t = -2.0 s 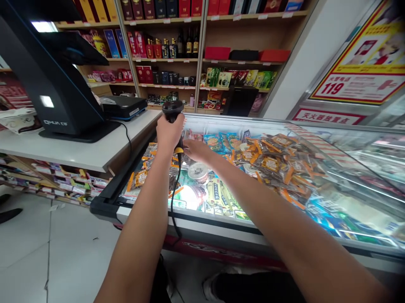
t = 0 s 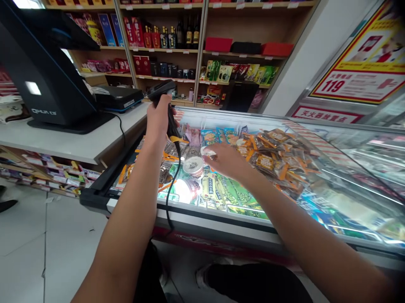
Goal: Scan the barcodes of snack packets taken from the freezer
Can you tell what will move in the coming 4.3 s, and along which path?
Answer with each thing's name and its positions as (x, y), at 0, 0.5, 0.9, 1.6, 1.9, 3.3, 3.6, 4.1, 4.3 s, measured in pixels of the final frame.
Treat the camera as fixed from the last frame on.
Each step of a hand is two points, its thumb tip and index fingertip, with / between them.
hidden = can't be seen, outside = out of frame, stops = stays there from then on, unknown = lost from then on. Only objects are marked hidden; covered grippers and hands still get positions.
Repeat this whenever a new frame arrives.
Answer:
black corded barcode scanner: (166, 101) (173, 105) (206, 123) (222, 142) (222, 142) (170, 100) (190, 112) (217, 141) (218, 142)
orange-edged snack packet: hidden (190, 136) (228, 129) (250, 123) (250, 123) hidden hidden hidden hidden
orange-edged snack packet: hidden hidden hidden hidden hidden hidden (204, 144) (245, 128) (245, 127)
left hand: (171, 89)/(169, 102) (184, 91)/(181, 105) (216, 127)/(210, 132) (227, 155)/(218, 157) (226, 155)/(218, 154) (178, 95)/(175, 106) (199, 109)/(193, 118) (221, 154)/(214, 152) (221, 154)/(213, 153)
right hand: (203, 156)/(203, 153) (179, 149)/(185, 136) (231, 125)/(237, 122) (251, 122)/(256, 123) (251, 121)/(256, 123) (162, 168)/(170, 162) (200, 138)/(206, 136) (247, 121)/(249, 125) (248, 120)/(251, 124)

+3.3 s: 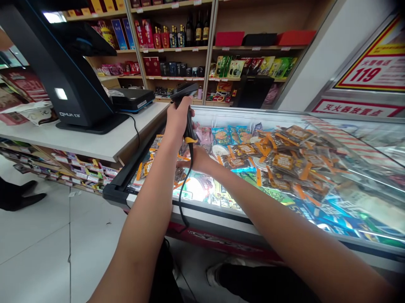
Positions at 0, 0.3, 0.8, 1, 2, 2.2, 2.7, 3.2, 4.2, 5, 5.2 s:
black corded barcode scanner: (184, 100) (204, 111) (232, 140) (233, 141) (198, 105) (185, 96) (189, 95) (195, 95) (226, 124) (200, 103) (203, 102)
orange-edged snack packet: hidden (217, 143) (261, 126) (262, 125) (238, 154) hidden hidden hidden hidden hidden hidden
orange-edged snack packet: hidden hidden hidden hidden hidden hidden hidden (197, 170) (256, 124) hidden hidden
left hand: (192, 95)/(190, 106) (214, 107)/(208, 117) (236, 153)/(229, 151) (236, 153)/(228, 152) (204, 97)/(204, 111) (187, 85)/(194, 100) (189, 88)/(197, 104) (194, 87)/(202, 106) (233, 127)/(226, 133) (211, 104)/(206, 110) (214, 106)/(211, 113)
right hand: (175, 167)/(183, 160) (213, 137)/(219, 135) (263, 119)/(265, 122) (265, 118)/(267, 121) (232, 150)/(239, 151) (221, 151)/(229, 152) (168, 181)/(174, 167) (195, 171)/(198, 169) (251, 131)/(250, 124) unknown

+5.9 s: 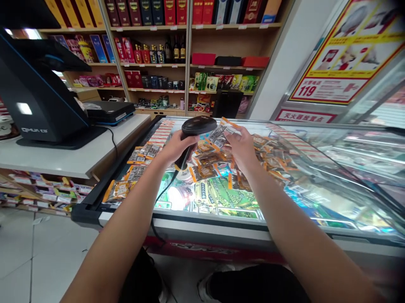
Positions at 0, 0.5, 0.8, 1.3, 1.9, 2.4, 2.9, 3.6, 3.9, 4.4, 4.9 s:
black corded barcode scanner: (194, 133) (205, 148) (204, 148) (200, 142) (104, 158) (77, 180) (82, 179) (131, 140) (174, 129) (201, 158) (204, 161)
orange-edged snack packet: (222, 135) (229, 130) (228, 130) (230, 132) (197, 155) hidden hidden hidden hidden hidden hidden
bunch of orange-edged snack packets: (131, 174) (131, 174) (131, 174) (131, 174) (131, 174) (126, 174) (125, 174) (172, 178) stops
orange-edged snack packet: hidden hidden hidden hidden hidden hidden hidden (191, 151) (219, 147) (232, 145) (231, 145)
left hand: (201, 138)/(195, 143) (210, 157)/(203, 159) (209, 157)/(202, 160) (206, 151)/(199, 153) (105, 152)/(113, 158) (75, 175)/(88, 179) (81, 174)/(94, 178) (134, 138)/(140, 146) (176, 124)/(179, 135) (204, 164)/(199, 169) (207, 169)/(201, 172)
right hand: (223, 132)/(229, 129) (229, 129)/(233, 127) (230, 129)/(234, 125) (228, 133)/(228, 126) (190, 155)/(188, 148) (125, 192)/(127, 164) (133, 185)/(135, 168) (183, 159)/(189, 149) (214, 143)/(223, 141) (227, 136)/(237, 141) (228, 138)/(236, 141)

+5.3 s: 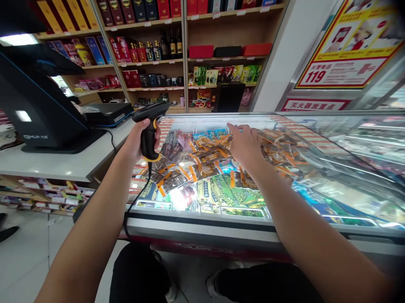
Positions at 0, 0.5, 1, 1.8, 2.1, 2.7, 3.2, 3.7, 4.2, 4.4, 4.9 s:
black corded barcode scanner: (150, 124) (147, 131) (155, 135) (178, 145) (176, 144) (151, 130) (150, 130) (177, 144) (177, 144) (161, 133) (143, 127)
orange-edged snack packet: (173, 180) (172, 182) (201, 138) (211, 137) (210, 138) hidden hidden hidden hidden hidden hidden
orange-edged snack packet: hidden hidden hidden hidden hidden (174, 159) (177, 141) (204, 120) (208, 119) hidden hidden
left hand: (150, 119)/(158, 128) (145, 121)/(153, 136) (154, 127)/(163, 139) (178, 148)/(180, 163) (176, 145)/(177, 156) (152, 120)/(155, 135) (150, 120)/(160, 136) (180, 148)/(179, 159) (179, 148)/(180, 156) (162, 129)/(167, 140) (141, 114)/(149, 131)
right hand: (233, 140)/(227, 125) (175, 192)/(170, 171) (207, 129)/(191, 140) (203, 136)/(202, 133) (203, 137)/(204, 132) (168, 160)/(173, 154) (171, 146)/(176, 140) (200, 122)/(200, 115) (205, 121)/(202, 112) (214, 137)/(215, 132) unknown

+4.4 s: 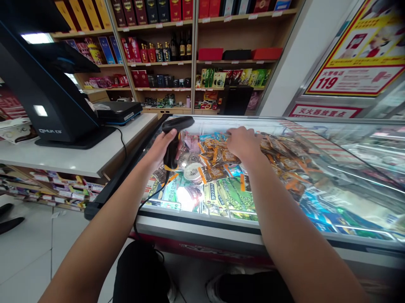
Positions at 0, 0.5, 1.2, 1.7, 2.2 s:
black corded barcode scanner: (175, 133) (156, 126) (190, 147) stops
left hand: (177, 128)/(179, 140) (156, 113)/(161, 130) (194, 153)/(187, 162) (195, 156)/(191, 166) (192, 152)/(190, 163)

